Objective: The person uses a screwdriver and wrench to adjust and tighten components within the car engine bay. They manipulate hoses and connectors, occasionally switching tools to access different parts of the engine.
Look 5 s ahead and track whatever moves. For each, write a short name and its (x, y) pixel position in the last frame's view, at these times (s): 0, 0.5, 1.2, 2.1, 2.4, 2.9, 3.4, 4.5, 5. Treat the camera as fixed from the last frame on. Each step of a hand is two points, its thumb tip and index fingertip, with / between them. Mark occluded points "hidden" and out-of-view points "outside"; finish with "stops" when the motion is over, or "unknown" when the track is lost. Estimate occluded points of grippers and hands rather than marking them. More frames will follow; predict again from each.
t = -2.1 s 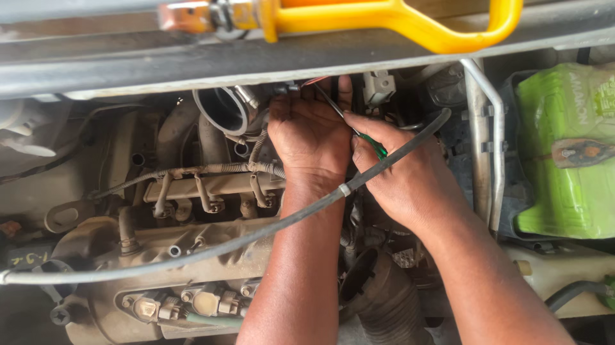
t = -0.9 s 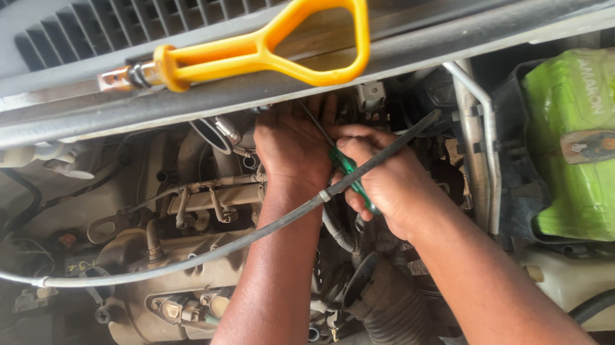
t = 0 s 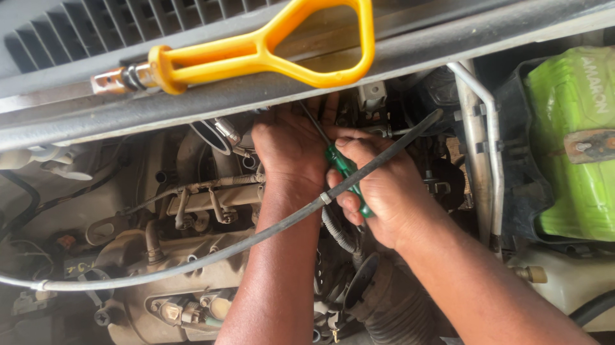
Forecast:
green-handled screwdriver: (338, 159) (329, 162) (352, 162) (372, 138) (372, 138) (374, 143) (377, 142) (384, 156) (377, 148)
black air intake elbow with hose clamp: (221, 134) (223, 128) (241, 141) (242, 148) (238, 145) (234, 143) (234, 142) hidden hidden
left hand: (266, 99)/(287, 71) (272, 93)/(298, 72) (276, 97)/(297, 80) (276, 111)/(294, 94) (284, 115)/(298, 92) (283, 111)/(305, 81) (283, 112)/(305, 87) (280, 115)/(311, 94) (278, 121)/(312, 97)
right hand: (344, 143)/(329, 136) (331, 147)/(320, 140) (355, 146)/(339, 134) (369, 147)/(355, 121) (359, 148)/(352, 124) (354, 147)/(350, 120) (342, 135)/(336, 107) (356, 153)/(361, 129) (368, 151)/(377, 137)

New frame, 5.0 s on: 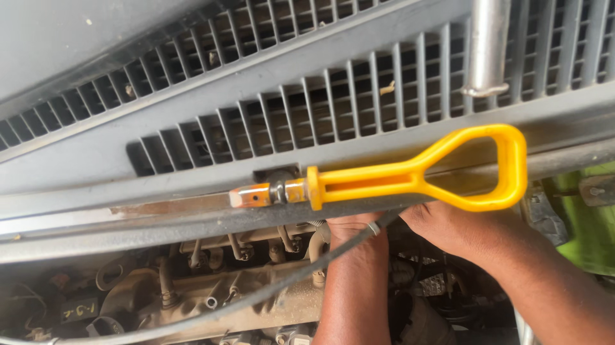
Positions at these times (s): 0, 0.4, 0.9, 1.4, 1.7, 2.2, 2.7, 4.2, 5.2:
green-handled screwdriver: (406, 193) (401, 187) (395, 180) (352, 153) (327, 175) (372, 179) (377, 182) (392, 180) (372, 195)
black air intake elbow with hose clamp: hidden hidden (255, 189) (251, 166) (239, 163) (249, 168) (249, 170) (282, 119) (260, 146)
left hand: (300, 161)/(335, 138) (293, 151)/(329, 127) (288, 156)/(322, 132) (180, 191)/(186, 187) (227, 132)/(230, 112) (190, 117)/(219, 96) (236, 97)/(235, 79) (233, 89)/(232, 87) outside
right hand: (394, 192)/(402, 179) (395, 194)/(400, 171) (393, 197)/(378, 161) (370, 186)/(358, 154) (342, 200)/(327, 173) (374, 194)/(382, 177) (384, 192)/(400, 180) (390, 193)/(403, 182) (376, 207)/(373, 184)

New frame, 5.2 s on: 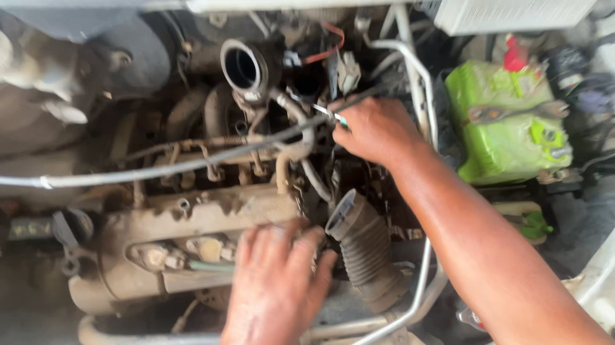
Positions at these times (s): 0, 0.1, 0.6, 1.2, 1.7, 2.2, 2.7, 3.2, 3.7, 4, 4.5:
green-handled screwdriver: (336, 119) (328, 113) (465, 224) (601, 240) outside outside outside stops
left hand: (328, 252)/(313, 223) (327, 257)/(314, 231) (314, 259)/(307, 236) (326, 267)/(338, 247) (566, 244)/(577, 215) (539, 237)/(544, 214) (516, 234)/(520, 206) (470, 236)/(475, 210) (415, 237)/(414, 224) stops
right hand: (339, 127)/(337, 115) (342, 134)/(339, 118) (449, 230)/(462, 192) (584, 274)/(586, 245) outside outside outside outside outside outside outside

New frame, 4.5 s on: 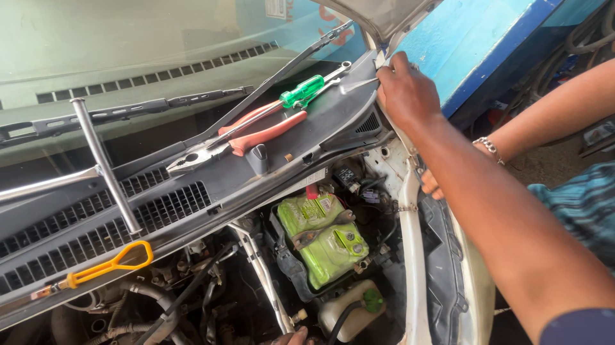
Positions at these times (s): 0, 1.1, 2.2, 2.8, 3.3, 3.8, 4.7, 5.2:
silver combination wrench: (332, 74) (332, 75) hidden outside outside outside outside outside
silver wrench: (363, 83) (361, 99) hidden hidden hidden hidden hidden hidden
long grey throttle cable: (173, 307) (173, 307) (173, 307) outside outside outside outside hidden
left hand: (318, 333)/(310, 323) (318, 334)/(310, 323) outside outside outside outside outside outside
right hand: (382, 84)/(383, 78) (348, 70)/(340, 63) (351, 313)/(352, 295) (239, 291)/(242, 282) (214, 270)/(225, 265) (200, 276)/(209, 277) (240, 311)/(246, 309) (213, 277)/(218, 276)

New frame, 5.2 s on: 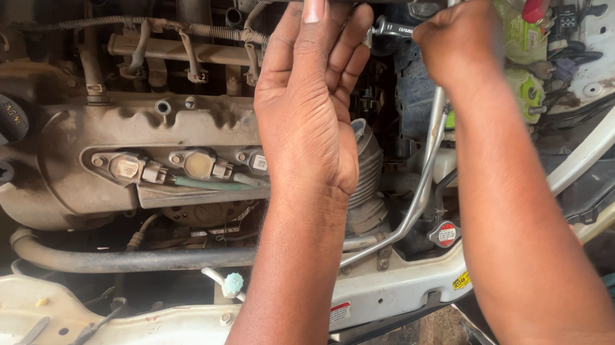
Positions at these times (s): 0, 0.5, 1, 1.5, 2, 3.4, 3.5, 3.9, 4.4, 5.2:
silver combination wrench: (409, 32) (408, 16) (394, 14) (436, 77) (484, 147) (403, 49) (410, 36) (410, 40) (409, 39) (408, 44)
long grey throttle cable: hidden hidden hidden (221, 50) (233, 84) (238, 115) (239, 117) (235, 119) (234, 120) (224, 124)
left hand: (313, 16)/outside (307, 15)/outside (300, 16)/(313, 5) (331, 50)/(320, 27) (393, 32)/(373, 36) (373, 27)/(355, 29) (373, 25)/(357, 27) (370, 27)/(354, 29) (372, 25)/(355, 27) (370, 25)/(357, 24)
right hand: (415, 31)/(418, 36) outside/(421, 7) outside/(416, 7) (424, 80)/(424, 93) (500, 86)/(502, 89) (391, 21)/(374, 26) (393, 23)/(379, 24) (394, 24)/(383, 26) (390, 25)/(383, 28) (388, 30)/(381, 33)

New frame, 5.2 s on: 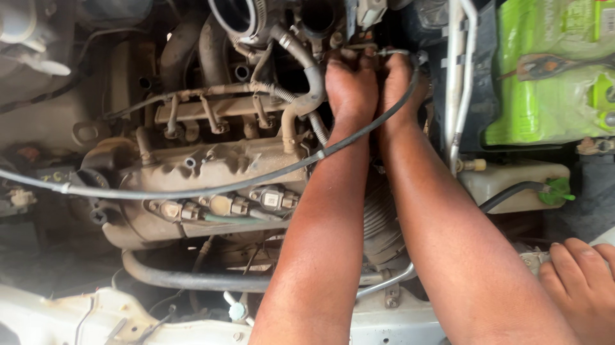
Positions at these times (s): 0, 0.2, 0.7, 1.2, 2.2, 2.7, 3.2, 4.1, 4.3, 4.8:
silver combination wrench: (421, 60) (421, 61) (411, 43) (390, 25) (325, 18) (366, 19) (367, 19) (362, 11) (342, 3) (337, 9)
long grey throttle cable: (226, 189) (225, 188) (212, 214) (202, 219) (202, 213) (208, 223) (211, 221) (208, 198) (232, 183) (261, 163)
left hand: (368, 53)/(356, 54) (369, 53)/(356, 58) (360, 63)/(348, 60) (326, 104)/(302, 81) (332, 94)/(320, 81) (357, 94)/(332, 84) (351, 98)/(336, 90) (326, 85)/(313, 72) (322, 82)/(311, 67) (346, 79)/(321, 49)
right hand: (390, 53)/(385, 56) (393, 50)/(387, 56) (380, 38)/(382, 44) (356, 31)/(359, 27) (285, 43)/(290, 24) (321, 45)/(330, 30) (321, 41)/(331, 29) (304, 38)/(310, 24) (316, 36)/(311, 16) (320, 28)/(317, 21)

